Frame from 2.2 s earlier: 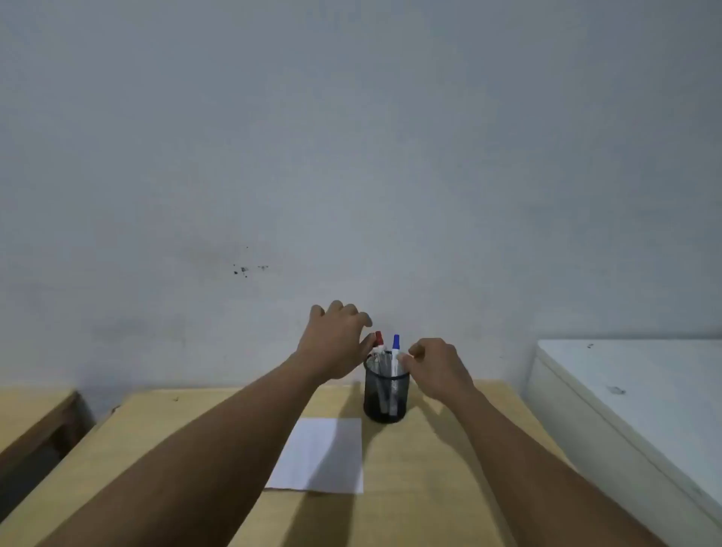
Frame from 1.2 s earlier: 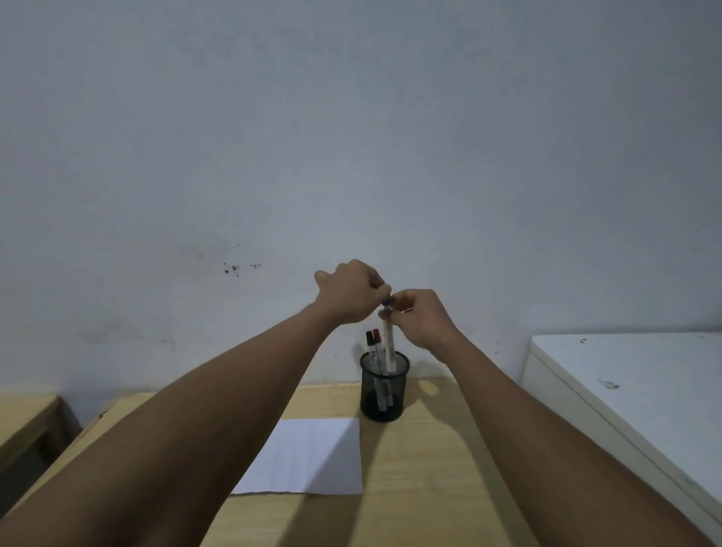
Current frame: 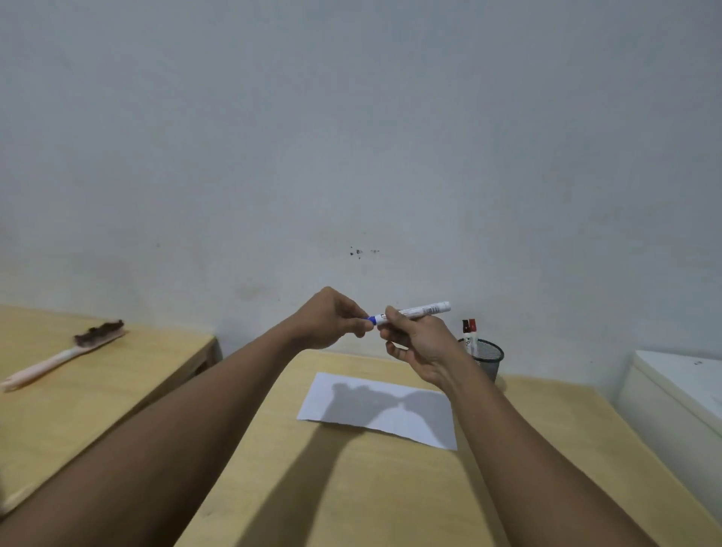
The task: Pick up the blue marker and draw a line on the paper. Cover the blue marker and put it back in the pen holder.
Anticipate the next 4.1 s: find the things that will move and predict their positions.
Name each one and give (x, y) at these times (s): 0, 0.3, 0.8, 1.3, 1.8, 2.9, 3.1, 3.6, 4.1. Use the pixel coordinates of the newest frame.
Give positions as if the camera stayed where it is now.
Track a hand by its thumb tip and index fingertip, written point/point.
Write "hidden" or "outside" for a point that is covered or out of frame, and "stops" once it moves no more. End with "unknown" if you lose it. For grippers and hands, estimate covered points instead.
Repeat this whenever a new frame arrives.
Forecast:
blue marker: (408, 314) (386, 327) (350, 353) (348, 359) (346, 360) (365, 332) (388, 320) (491, 272) (558, 256)
blue marker cap: (370, 320) (329, 340) (318, 396) (317, 395) (317, 396) (316, 395) (318, 385) (420, 277) (492, 268)
left hand: (369, 323)/(368, 327) (330, 340)/(327, 351) (316, 391)/(319, 392) (318, 390)/(317, 391) (320, 390)/(320, 384) (318, 392)/(319, 387) (323, 382)/(324, 385) (421, 280)/(423, 277) (487, 270)/(484, 265)
right hand: (383, 311)/(380, 319) (365, 330)/(362, 334) (327, 357)/(329, 358) (327, 364)/(330, 373) (323, 365)/(328, 373) (342, 334)/(341, 338) (362, 324)/(363, 318) (453, 270)/(446, 278) (507, 249)/(495, 269)

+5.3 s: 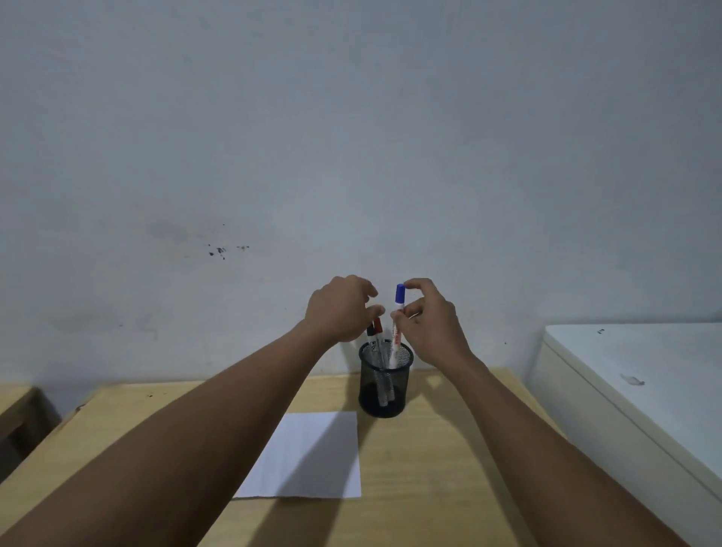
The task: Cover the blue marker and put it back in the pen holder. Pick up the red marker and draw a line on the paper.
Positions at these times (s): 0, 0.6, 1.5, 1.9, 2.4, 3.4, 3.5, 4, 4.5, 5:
blue marker: (396, 329) (395, 357) (387, 365) stops
blue marker cap: (400, 293) (390, 325) (377, 328) stops
red marker: (385, 360) (385, 360) (376, 257) (265, 296) (230, 361) (225, 391) (225, 390) (222, 396) (249, 350) (345, 293)
red marker cap: (377, 325) (360, 310) (309, 266) (188, 322) (146, 431) (173, 461) (172, 461) (172, 460) (171, 461) (253, 325)
left hand: (385, 303)/(373, 288) (383, 318)/(379, 321) (299, 272)/(301, 252) (195, 328)/(196, 323) (148, 426)/(150, 429) (171, 457)/(174, 456) (173, 458)/(173, 457) (170, 458)/(174, 460) (171, 457)/(177, 460) (261, 327)/(264, 323)
right hand: (392, 311)/(399, 290) (399, 324)/(393, 304) (351, 245)/(349, 257) (211, 299)/(209, 311) (186, 379)/(195, 379) (192, 407)/(204, 418) (192, 406)/(204, 418) (184, 416)/(195, 422) (213, 359)/(214, 362) (305, 296)/(297, 312)

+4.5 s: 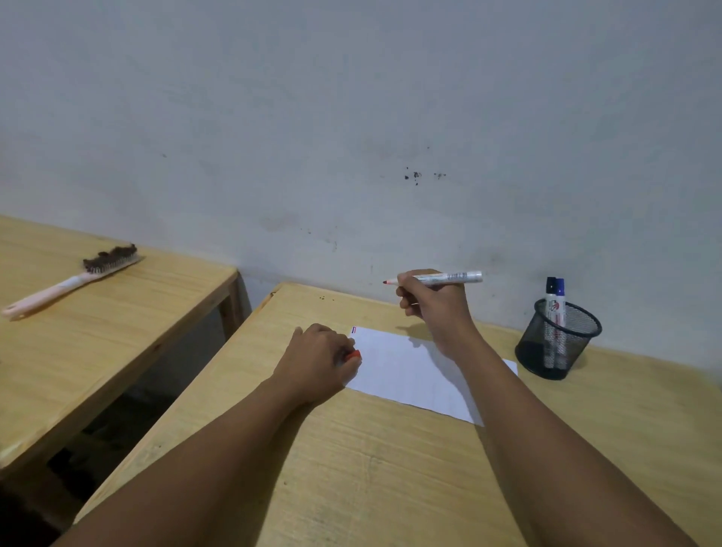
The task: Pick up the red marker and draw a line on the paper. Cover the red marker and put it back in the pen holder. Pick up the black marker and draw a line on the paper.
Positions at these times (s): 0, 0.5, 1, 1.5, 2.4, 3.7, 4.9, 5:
red marker: (434, 279) (626, 235) outside (699, 252) (595, 300) (563, 325) stops
red marker cap: (354, 355) (492, 250) (688, 223) (652, 189) (600, 266) (561, 287) stops
black marker: (551, 324) (551, 324) (551, 324) (551, 324) (551, 324) (577, 203) (674, 137) (669, 141)
black marker cap: (552, 285) (552, 285) (552, 285) (552, 285) (552, 285) (522, 170) (547, 157) (547, 156)
left hand: (355, 353)/(355, 356) (498, 255)/(493, 252) (691, 231)/(682, 217) (671, 201)/(651, 190) (560, 287)/(540, 265) (550, 166)/(524, 174) (547, 131)/(523, 187) (543, 154)/(523, 167)
right hand: (400, 279)/(400, 282) (560, 231)/(546, 246) outside/(704, 224) (691, 195)/outside (589, 281)/(597, 250) (603, 218)/(598, 217) (588, 128)/(580, 149) (589, 126)/(582, 153)

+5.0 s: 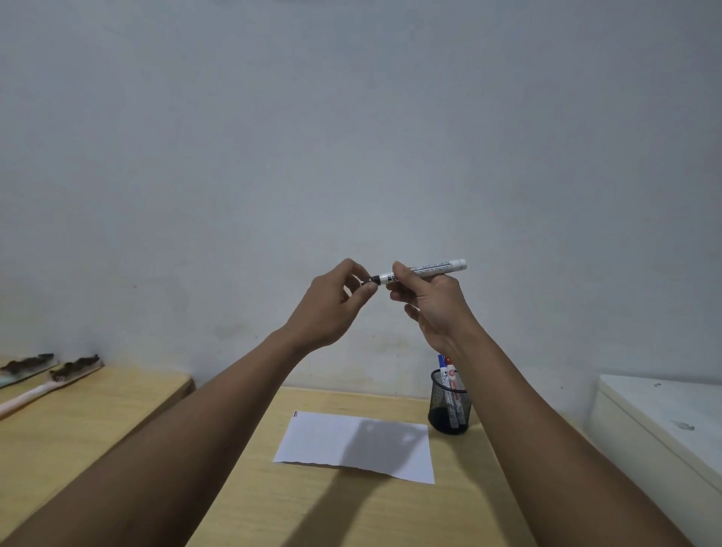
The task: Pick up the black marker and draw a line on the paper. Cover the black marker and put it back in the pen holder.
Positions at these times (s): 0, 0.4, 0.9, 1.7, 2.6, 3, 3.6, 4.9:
black marker: (420, 272) (402, 277) (367, 317) (322, 394) (322, 397) (323, 398) (356, 370) (485, 313)
black marker cap: (375, 280) (360, 288) (304, 342) (297, 434) (296, 436) (296, 436) (293, 430) (440, 325)
left hand: (372, 279)/(368, 285) (351, 278)/(352, 304) (298, 332)/(299, 361) (293, 426)/(294, 435) (291, 429)/(294, 428) (291, 428)/(294, 431) (289, 431)/(293, 437) (438, 329)/(436, 324)
right hand: (392, 265)/(391, 277) (377, 273)/(374, 281) (351, 311)/(347, 327) (302, 405)/(307, 411) (301, 403)/(305, 413) (303, 407)/(313, 420) (332, 375)/(332, 376) (452, 308)/(445, 327)

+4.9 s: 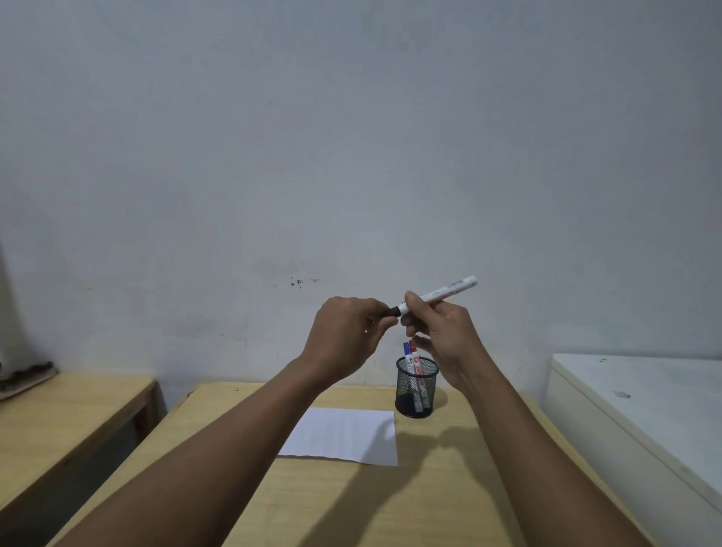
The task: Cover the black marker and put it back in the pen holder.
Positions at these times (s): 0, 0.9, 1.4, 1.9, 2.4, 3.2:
black marker: (433, 297) (428, 330) (424, 346) (420, 364) (420, 371) (419, 370)
black marker cap: (394, 311) (428, 303) (423, 323) (417, 339) stops
left hand: (392, 315)/(391, 311) (404, 312)/(400, 306) (405, 382)/(403, 359) (402, 382)/(403, 361) (401, 382)/(402, 361) (394, 369)/(390, 344)
right hand: (405, 294)/(400, 313) (425, 317)/(430, 305) (422, 332)/(421, 314) (418, 346)/(415, 329) (416, 349)/(414, 336) (419, 344)/(422, 331)

